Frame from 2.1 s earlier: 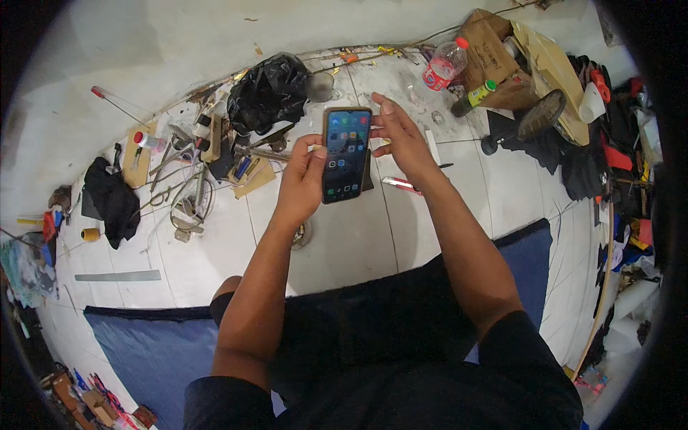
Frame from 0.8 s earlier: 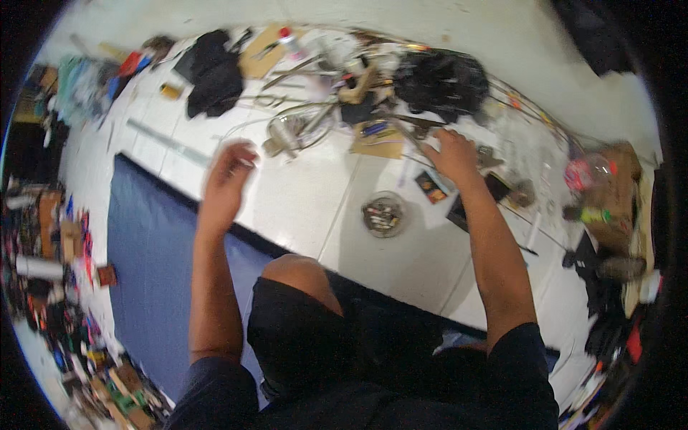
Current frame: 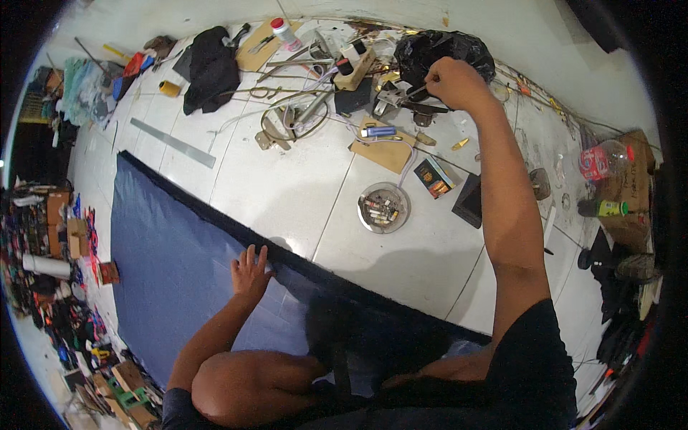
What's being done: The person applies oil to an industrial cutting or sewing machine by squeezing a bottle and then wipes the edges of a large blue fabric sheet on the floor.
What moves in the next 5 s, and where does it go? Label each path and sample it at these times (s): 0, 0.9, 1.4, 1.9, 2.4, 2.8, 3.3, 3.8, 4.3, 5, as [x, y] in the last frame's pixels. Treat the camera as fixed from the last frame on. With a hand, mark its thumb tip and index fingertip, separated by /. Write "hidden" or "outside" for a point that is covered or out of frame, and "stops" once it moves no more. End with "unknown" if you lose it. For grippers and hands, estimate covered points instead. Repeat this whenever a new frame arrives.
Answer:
metal lever fabric clamp: [391, 101] [289, 205] [302, 215] [295, 228] [282, 250] [280, 262] [264, 261] [268, 258] stops
left hand: [273, 276]/[265, 247] [274, 271]/[273, 238] [281, 273]/[279, 242] [280, 271]/[279, 243] [274, 257]/[281, 241] [273, 256]/[274, 236] [268, 247]/[273, 233] [264, 256]/[265, 261] [278, 253]/[286, 262] [269, 264]/[263, 260]
right hand: [429, 88]/[431, 84] [286, 187]/[281, 168] [299, 235]/[299, 204] [286, 245]/[302, 218] [281, 271]/[293, 242] [277, 279]/[287, 250] [262, 278]/[277, 247] [272, 271]/[281, 238] [281, 270]/[278, 245] [293, 243]/[291, 211]

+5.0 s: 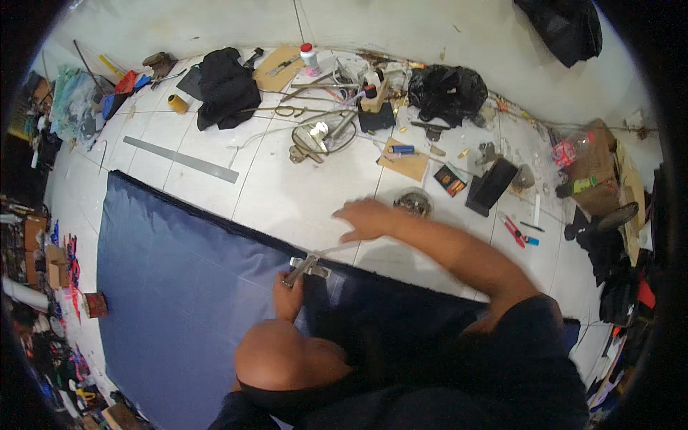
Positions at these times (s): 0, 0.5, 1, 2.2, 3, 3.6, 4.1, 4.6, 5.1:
metal lever fabric clamp: hidden hidden hidden [331, 69] hidden hidden hidden [315, 64] [334, 57]
metal lever fabric clamp: hidden hidden hidden [320, 90] [320, 90] [339, 83] [315, 118] [321, 89] [321, 89]
olive power cord: [287, 111] hidden hidden [288, 112] [306, 102] [309, 72] [266, 157] stops
left hand: [302, 278]/[292, 276] [282, 292]/[267, 266] [268, 282]/[256, 262] [257, 243]/[232, 241] unknown
right hand: [343, 245]/[335, 218] [467, 277]/[469, 266] [486, 312]/[503, 309] [323, 115]/[327, 113] [323, 85]/[322, 80] [331, 81]/[328, 65] [326, 110]/[320, 99] [330, 70]/[328, 63] [347, 45]/[345, 45]

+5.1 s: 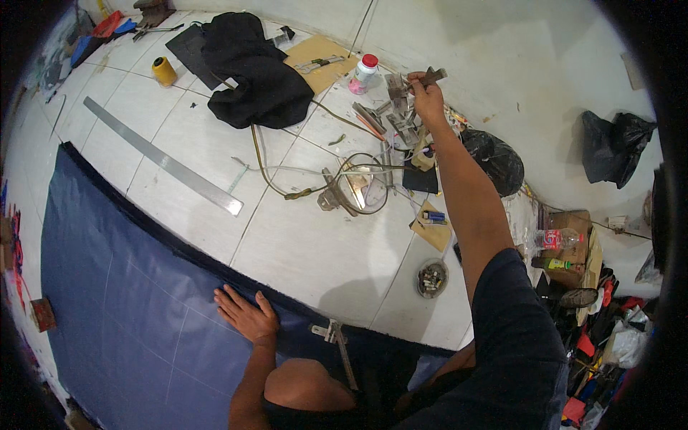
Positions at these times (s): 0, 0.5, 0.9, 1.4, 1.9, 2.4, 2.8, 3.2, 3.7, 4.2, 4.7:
metal lever fabric clamp: [402, 111] [401, 101] [486, 238] hidden [49, 365] [44, 183] [52, 145] [70, 137] [88, 142] [72, 132] [56, 158]
metal lever fabric clamp: [401, 89] [420, 64] [444, 157] outside hidden hidden [34, 271] [63, 273] [47, 248] stops
left hand: [256, 293]/[224, 287] [258, 292]/[226, 286] [246, 304]/[220, 291] outside unknown
right hand: [414, 77]/[411, 75] [460, 55]/[463, 48] [500, 135]/[485, 133] outside [45, 295]/[65, 294] [51, 172]/[64, 168] [57, 146]/[64, 140] [79, 134]/[82, 128] [91, 156]/[101, 134] [73, 147]/[86, 129] [57, 174]/[70, 153]

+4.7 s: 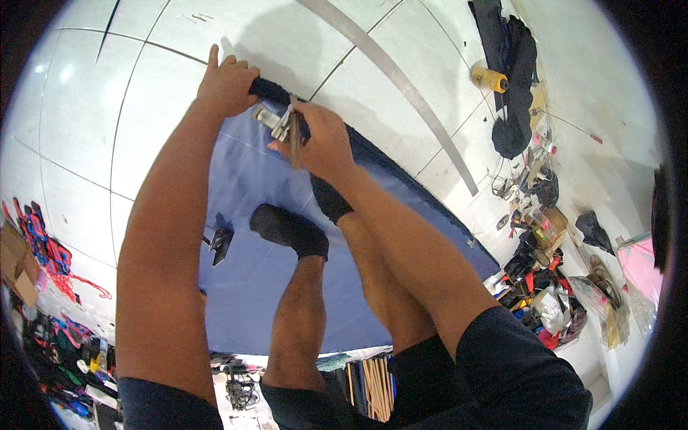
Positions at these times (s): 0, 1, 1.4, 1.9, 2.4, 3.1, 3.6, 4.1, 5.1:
metal lever fabric clamp: [284, 127] [283, 101] [296, 111] stops
metal lever fabric clamp: [219, 244] [219, 244] [219, 244] [233, 244] [260, 385] [298, 425] outside [227, 404] [192, 355]
left hand: [253, 97]/[250, 75] [300, 103]/[297, 116] [269, 116]/[263, 131] [220, 222]/[220, 220] [275, 359]/[264, 345] [298, 401]/[288, 397] [259, 418]/[258, 414] [223, 397]/[226, 395] [199, 335]/[202, 330]
right hand: [273, 148]/[298, 102] [313, 126]/[306, 92] [330, 113]/[331, 77] [431, 220]/[432, 205] [320, 322]/[290, 295] [300, 421]/[294, 419] [265, 424]/[258, 417] [224, 393]/[219, 390] [186, 346]/[187, 346]

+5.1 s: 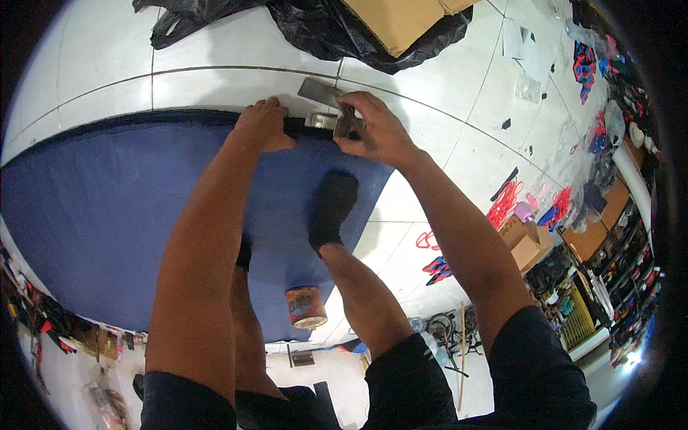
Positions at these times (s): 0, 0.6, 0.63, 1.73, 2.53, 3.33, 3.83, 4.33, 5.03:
metal lever fabric clamp: [331, 113] [315, 134] [315, 134] [316, 131] [328, 130] stops
left hand: [292, 142]/[281, 116] [289, 125]/[305, 98] [289, 125]/[307, 99] [299, 133]/[318, 112] [274, 157]/[273, 120] [208, 402]/[205, 388] [212, 386]/[213, 378] [98, 397]/[103, 384] [56, 361]/[60, 355]
right hand: [342, 141]/[342, 100] [321, 157]/[326, 114] [321, 155]/[326, 112] [324, 118]/[314, 127] [316, 162]/[328, 149] [312, 343]/[342, 314] [125, 301]/[164, 323] unknown

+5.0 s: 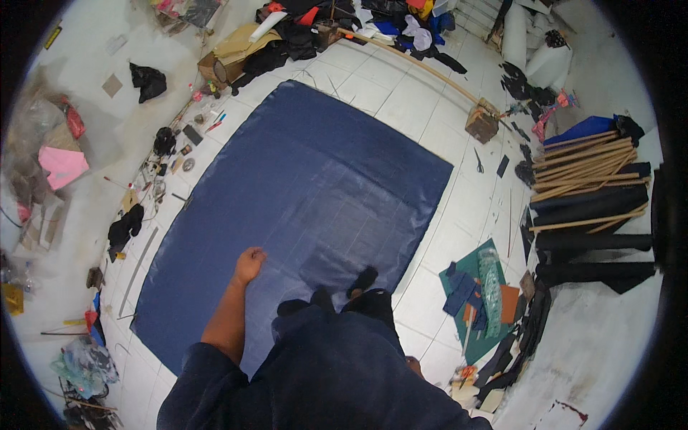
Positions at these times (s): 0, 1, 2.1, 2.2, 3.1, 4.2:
left hand: [264, 255]/[260, 252] [278, 185]/[278, 191] [323, 130]/[316, 138] [323, 141]/[316, 150] [233, 172]/[235, 182] [208, 274]/[215, 277]
right hand: [399, 356]/[398, 359] [425, 184]/[430, 193] [420, 93]/[421, 97] [406, 103]/[408, 107] [322, 80]/[327, 82] [174, 158]/[179, 156]

